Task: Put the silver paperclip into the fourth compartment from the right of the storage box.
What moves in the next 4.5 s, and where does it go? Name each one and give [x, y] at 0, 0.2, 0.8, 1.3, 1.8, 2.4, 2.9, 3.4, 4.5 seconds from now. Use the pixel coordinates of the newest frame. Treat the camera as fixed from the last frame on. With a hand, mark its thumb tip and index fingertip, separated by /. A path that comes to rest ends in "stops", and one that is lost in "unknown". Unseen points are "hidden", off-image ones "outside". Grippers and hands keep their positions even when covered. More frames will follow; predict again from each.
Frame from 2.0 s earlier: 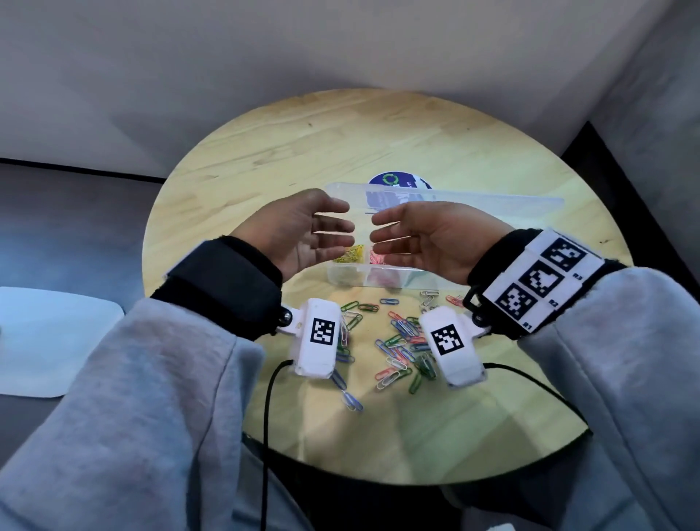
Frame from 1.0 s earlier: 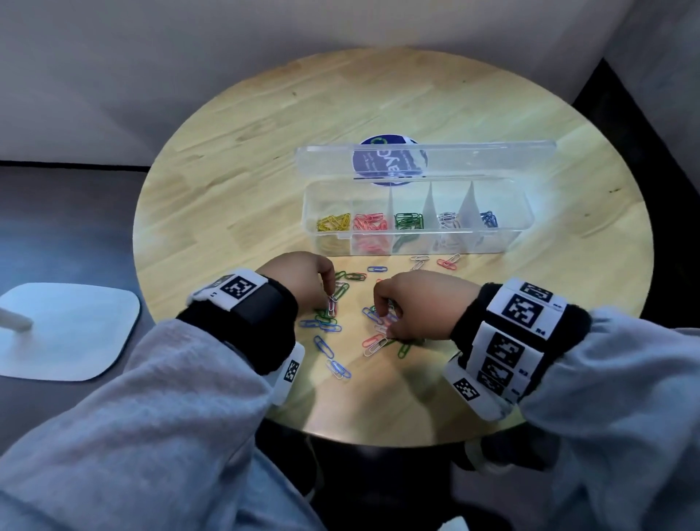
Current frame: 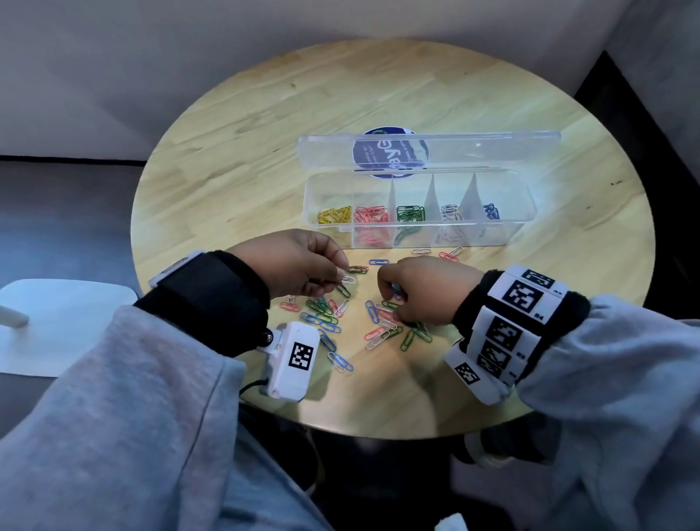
bunch of silver paperclips: [343, 275] [340, 267] [316, 268] hidden hidden hidden hidden hidden hidden
left hand: [335, 275]/[347, 267] [329, 265]/[356, 267] [329, 256]/[343, 256] [355, 304]/[345, 303] [349, 311]/[340, 295] [353, 306]/[347, 305] [372, 302]/[387, 295] [368, 298]/[371, 302] [338, 364]/[340, 349]
right hand: [392, 310]/[385, 298] [383, 316]/[378, 308] [407, 318]/[406, 320] [414, 271]/[404, 268] [452, 296]/[457, 288] [457, 318]/[456, 297] [448, 326]/[450, 323] [464, 327]/[464, 329] [402, 329]/[410, 324]

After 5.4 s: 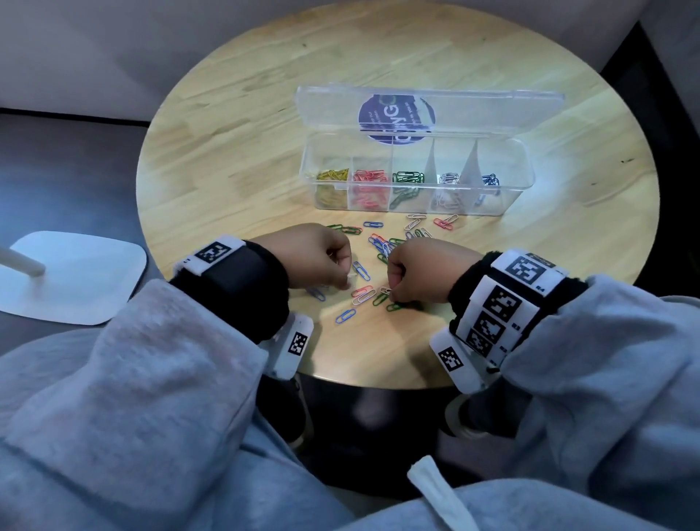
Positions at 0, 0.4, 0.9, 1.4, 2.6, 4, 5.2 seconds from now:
bunch of silver paperclips: hidden [327, 245] hidden hidden hidden [315, 209] hidden
bunch of silver paperclips: hidden hidden [435, 234] hidden hidden [441, 213] hidden
left hand: [351, 283]/[343, 273] [350, 234]/[360, 222] [378, 254]/[364, 259] [367, 301]/[367, 291] [288, 245]/[282, 244] [327, 193]/[321, 191] [350, 303]/[341, 299]
right hand: [400, 291]/[396, 293] [402, 271]/[407, 267] [423, 222]/[410, 225] [402, 248]/[418, 250] [394, 263]/[391, 251] [426, 195]/[426, 201] [418, 234]/[446, 236]

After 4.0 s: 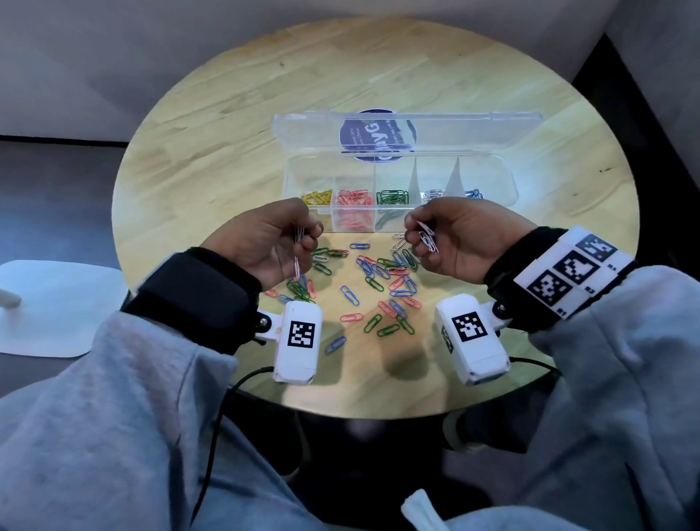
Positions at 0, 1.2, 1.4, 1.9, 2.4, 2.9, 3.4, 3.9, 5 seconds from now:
bunch of silver paperclips: [299, 239] hidden hidden [303, 244] hidden hidden hidden hidden [372, 255]
bunch of silver paperclips: [427, 237] hidden hidden hidden hidden hidden hidden [479, 262] hidden
left hand: [311, 221]/[303, 221] [339, 331]/[330, 327] [343, 307]/[332, 300] [307, 235]/[327, 230] [302, 252]/[324, 241] [317, 268]/[323, 266] [316, 266]/[320, 260] [324, 273]/[319, 269] [377, 245]/[387, 226]
right hand: [411, 217]/[411, 225] [405, 255]/[433, 258] [410, 257]/[429, 255] [407, 258]/[395, 250] [416, 259]/[417, 260] [435, 266]/[431, 262] [433, 270]/[441, 272] [464, 252]/[449, 252] [468, 256]/[432, 240]

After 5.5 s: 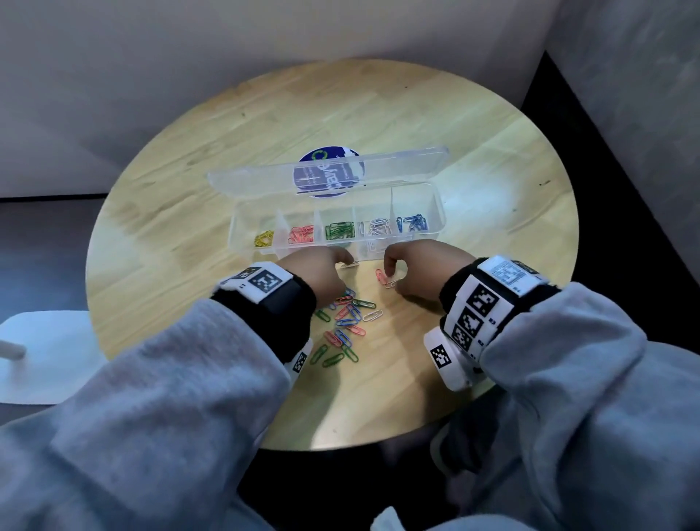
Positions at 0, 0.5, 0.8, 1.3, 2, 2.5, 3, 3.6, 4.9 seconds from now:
bunch of silver paperclips: hidden hidden hidden hidden [280, 290] [299, 293] hidden hidden [329, 219]
bunch of silver paperclips: hidden hidden hidden [407, 293] hidden hidden hidden hidden [396, 208]
left hand: [339, 279]/[354, 253] [344, 283]/[358, 265] [344, 285]/[350, 284] [342, 287]/[337, 289] [295, 275]/[293, 278] [310, 280]/[313, 279] [366, 314]/[362, 310] [375, 325]/[378, 319] [343, 207]/[359, 206]
right hand: [403, 279]/[391, 275] [407, 300]/[402, 299] [403, 303]/[404, 304] [389, 286]/[386, 296] [371, 306]/[375, 306] [389, 298]/[386, 291] [396, 299]/[393, 300] [416, 284]/[413, 279] [408, 209]/[388, 197]

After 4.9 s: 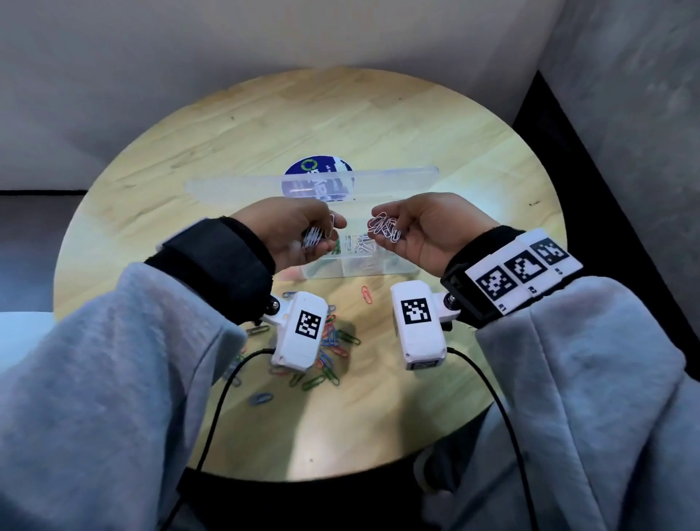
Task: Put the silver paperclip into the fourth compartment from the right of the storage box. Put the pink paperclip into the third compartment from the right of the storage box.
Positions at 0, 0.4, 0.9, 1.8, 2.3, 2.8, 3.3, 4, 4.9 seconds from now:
pink paperclip: [366, 294] [366, 294] [366, 294] [359, 309] [364, 328] hidden hidden hidden hidden
left hand: [328, 224]/[345, 224] [352, 204]/[360, 204] [307, 283]/[314, 286] [326, 336]/[326, 320] [326, 334]/[323, 323] [324, 335]/[321, 323] [326, 339]/[317, 328] [318, 342]/[312, 341] [237, 309]/[249, 309]
right hand: [396, 228]/[375, 215] [389, 221]/[373, 211] [366, 267]/[372, 276] [362, 311]/[365, 302] [381, 326]/[379, 324] [372, 318]/[359, 324] [369, 310]/[369, 323] [360, 334]/[356, 341] [358, 349]/[361, 349]

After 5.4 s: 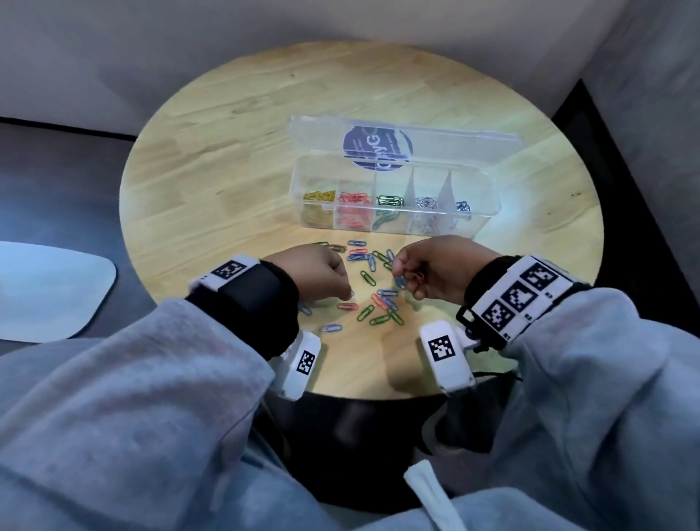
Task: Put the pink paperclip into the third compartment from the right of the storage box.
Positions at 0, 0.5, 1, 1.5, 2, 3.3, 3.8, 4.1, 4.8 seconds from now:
bunch of pink paperclips: hidden hidden hidden [280, 205] [261, 218] hidden [268, 230] hidden hidden
bunch of pink paperclips: [417, 279] [413, 269] [409, 260] [404, 250] hidden hidden [369, 245] hidden hidden
left hand: [350, 294]/[345, 292] [353, 309]/[345, 303] [356, 286]/[346, 281] [295, 190]/[305, 177] [273, 201]/[279, 211] [299, 261]/[283, 246] [275, 227]/[294, 220] [287, 254]/[277, 254] [293, 277]/[292, 259]
right hand: [410, 267]/[398, 273] [372, 304]/[371, 290] [385, 303]/[388, 305] [394, 236]/[397, 231] [386, 240]/[387, 243] [379, 269]/[383, 261] [373, 248]/[360, 248] [351, 248]/[356, 248] [362, 263]/[352, 253]

